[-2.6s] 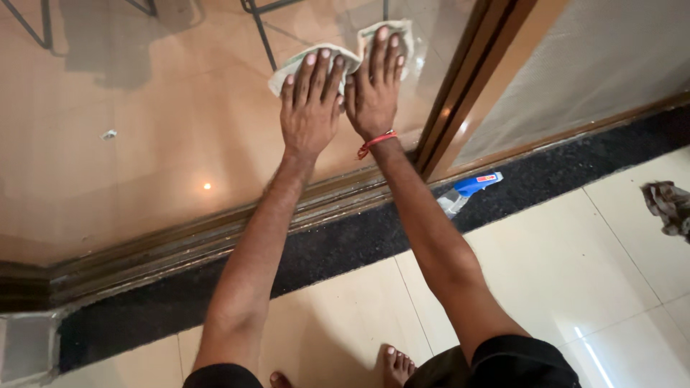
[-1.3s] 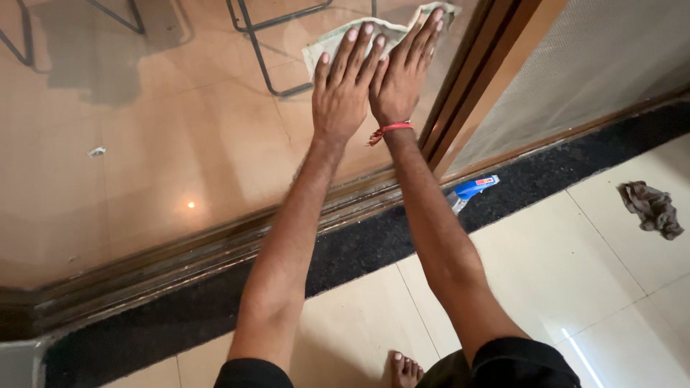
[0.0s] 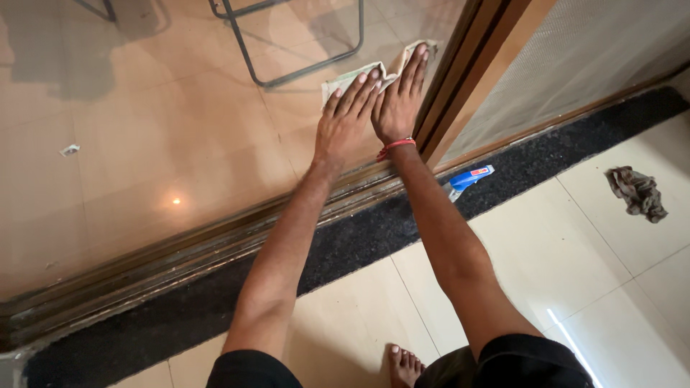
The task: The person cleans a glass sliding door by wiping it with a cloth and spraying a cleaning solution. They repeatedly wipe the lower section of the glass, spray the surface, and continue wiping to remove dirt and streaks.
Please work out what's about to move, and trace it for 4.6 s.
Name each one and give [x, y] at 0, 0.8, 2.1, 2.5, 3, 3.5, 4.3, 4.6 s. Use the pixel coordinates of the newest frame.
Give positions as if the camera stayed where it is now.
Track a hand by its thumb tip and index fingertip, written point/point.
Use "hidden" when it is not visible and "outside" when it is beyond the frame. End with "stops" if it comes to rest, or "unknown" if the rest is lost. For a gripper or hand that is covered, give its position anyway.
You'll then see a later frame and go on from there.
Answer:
pale wiping cloth: [384, 78] [392, 73] [383, 89] [369, 80] [358, 72] [332, 73] [300, 79] [294, 86]
left hand: [368, 105]/[380, 77] [369, 107]/[386, 77] [360, 121]/[371, 92] [359, 113]/[361, 84] [342, 98]/[352, 70] [311, 98]/[322, 66] [281, 112]/[286, 75] [277, 114]/[280, 82]
right hand: [383, 81]/[411, 53] [391, 79]/[421, 47] [376, 97]/[409, 67] [367, 91]/[401, 59] [353, 80]/[385, 48] [331, 81]/[362, 44] [297, 90]/[320, 52] [291, 101]/[315, 60]

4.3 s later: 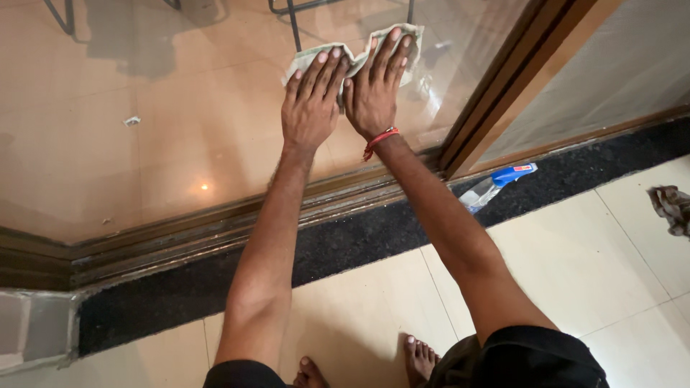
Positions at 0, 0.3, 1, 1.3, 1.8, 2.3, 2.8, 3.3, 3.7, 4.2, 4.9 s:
pale wiping cloth: [355, 64] [348, 70] [344, 88] [341, 98] [343, 105] [354, 103] [384, 97] [402, 94] [413, 93] [421, 94] [425, 100]
left hand: [332, 94]/[344, 58] [329, 96]/[337, 65] [335, 116]/[338, 88] [332, 121]/[336, 100] [333, 127]/[337, 109] [344, 127]/[348, 107] [371, 117]/[380, 93] [391, 116]/[395, 89] [394, 114]/[408, 89] [395, 117]/[414, 96] [396, 125]/[415, 103]
right hand: [350, 75]/[377, 38] [342, 85]/[370, 47] [341, 107]/[350, 72] [339, 117]/[346, 84] [347, 122]/[347, 94] [355, 122]/[362, 93] [378, 115]/[392, 83] [396, 104]/[420, 74] [407, 104]/[432, 75] [421, 104]/[447, 75] [422, 111]/[451, 84]

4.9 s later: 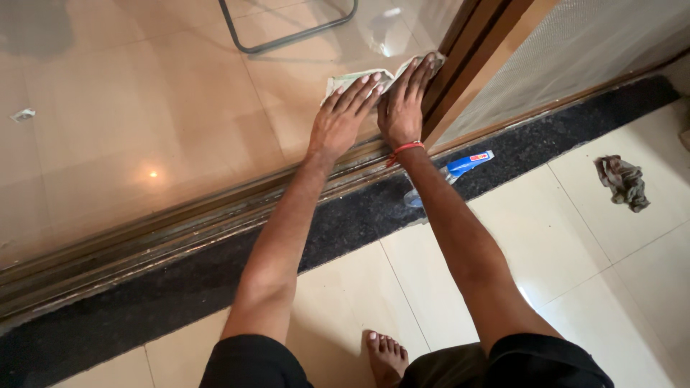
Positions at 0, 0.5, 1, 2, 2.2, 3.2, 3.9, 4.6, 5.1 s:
pale wiping cloth: [388, 82] [388, 83] [386, 86] [378, 88] [377, 88] [372, 96] [372, 99] [369, 98] [365, 100]
left hand: [357, 111]/[377, 86] [354, 115]/[377, 90] [359, 118]/[373, 94] [349, 122]/[361, 100] [347, 121]/[360, 98] [337, 130]/[358, 104] [342, 131]/[357, 104] [339, 128]/[354, 105] [335, 131]/[348, 107]
right hand: [385, 94]/[416, 62] [385, 98]/[417, 66] [377, 101]/[415, 72] [384, 103]/[413, 73] [376, 102]/[412, 73] [366, 111]/[403, 82] [364, 113]/[401, 86] [361, 112]/[401, 86] [356, 112]/[397, 88]

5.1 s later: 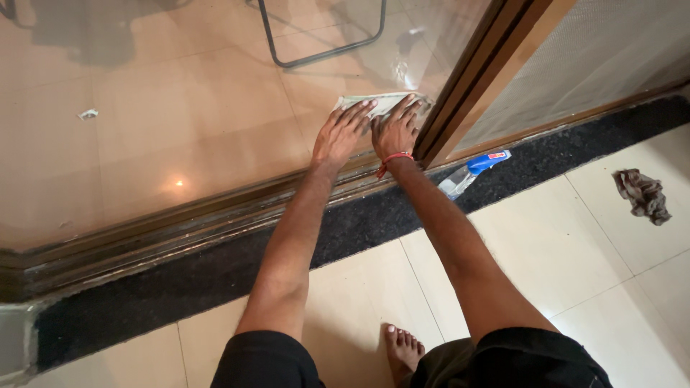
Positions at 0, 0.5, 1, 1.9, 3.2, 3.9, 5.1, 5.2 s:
pale wiping cloth: [384, 107] [377, 103] [370, 100] [363, 105] [353, 118] [352, 124] [337, 107] [336, 105]
left hand: [356, 134]/[369, 112] [350, 132]/[364, 108] [338, 134]/[355, 106] [333, 136]/[349, 109] [324, 147]/[338, 124] [319, 151]/[337, 130] [310, 131]/[322, 109] [305, 129]/[318, 110]
right hand: [375, 118]/[414, 96] [369, 116]/[409, 92] [363, 113]/[404, 85] [356, 118]/[396, 91] [343, 136]/[380, 105] [344, 141]/[376, 112] [326, 128]/[360, 94] [326, 125]/[358, 93]

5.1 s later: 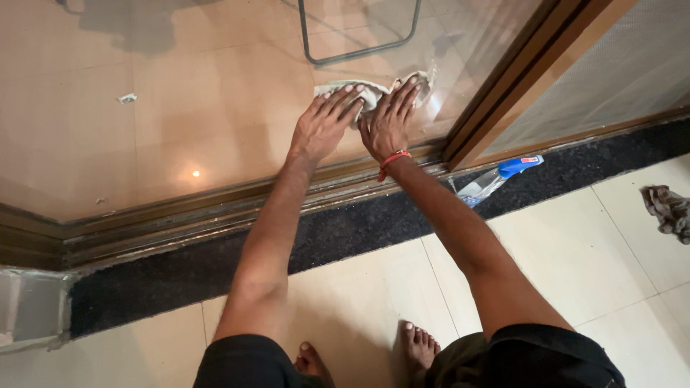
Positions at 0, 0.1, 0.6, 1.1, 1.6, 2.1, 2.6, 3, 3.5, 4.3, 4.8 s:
pale wiping cloth: [373, 98] [372, 96] [370, 94] [364, 96] [354, 105] [347, 105] [343, 105] [340, 110] [338, 118] [342, 127] [345, 129]
left hand: [346, 119]/[360, 98] [340, 116]/[355, 99] [349, 112]/[357, 93] [345, 111]/[356, 92] [334, 114]/[341, 95] [331, 112]/[329, 100] [322, 119]/[329, 98] [321, 124]/[333, 110] [321, 133]/[334, 123] [327, 141]/[337, 134] [330, 145]/[338, 139]
right hand: [360, 117]/[396, 87] [360, 115]/[394, 86] [382, 111]/[395, 79] [371, 105]/[377, 82] [366, 105]/[371, 93] [363, 105]/[365, 86] [359, 108]/[357, 91] [352, 114]/[348, 97] [352, 124]/[344, 108] [355, 133]/[345, 118] [356, 136]/[347, 122]

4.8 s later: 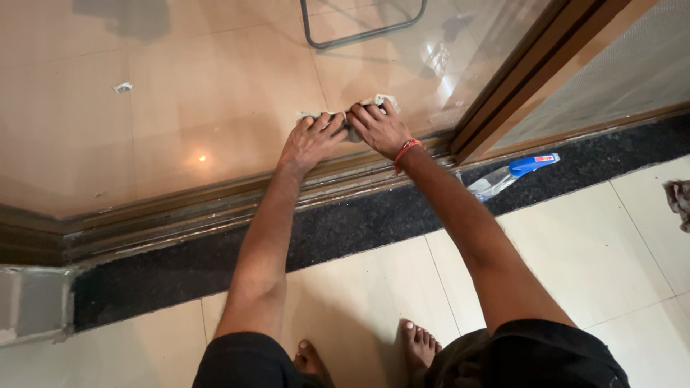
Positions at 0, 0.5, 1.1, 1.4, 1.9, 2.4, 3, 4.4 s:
pale wiping cloth: [348, 122] [351, 126] [352, 133] [353, 136] [355, 138] [357, 139] [365, 141] [396, 127]
left hand: [333, 139]/[341, 132] [335, 143]/[343, 137] [337, 150]/[344, 145] [337, 155]/[345, 150] [339, 158]/[347, 152] [346, 158]/[349, 155] [355, 158]/[357, 155] [382, 142]/[386, 136]
right hand: [360, 129]/[351, 114] [363, 135]/[353, 118] [363, 142]/[353, 127] [364, 145]/[354, 131] [367, 150]/[355, 135] [368, 150]/[358, 138] [377, 150]/[365, 139] [410, 136]/[399, 126]

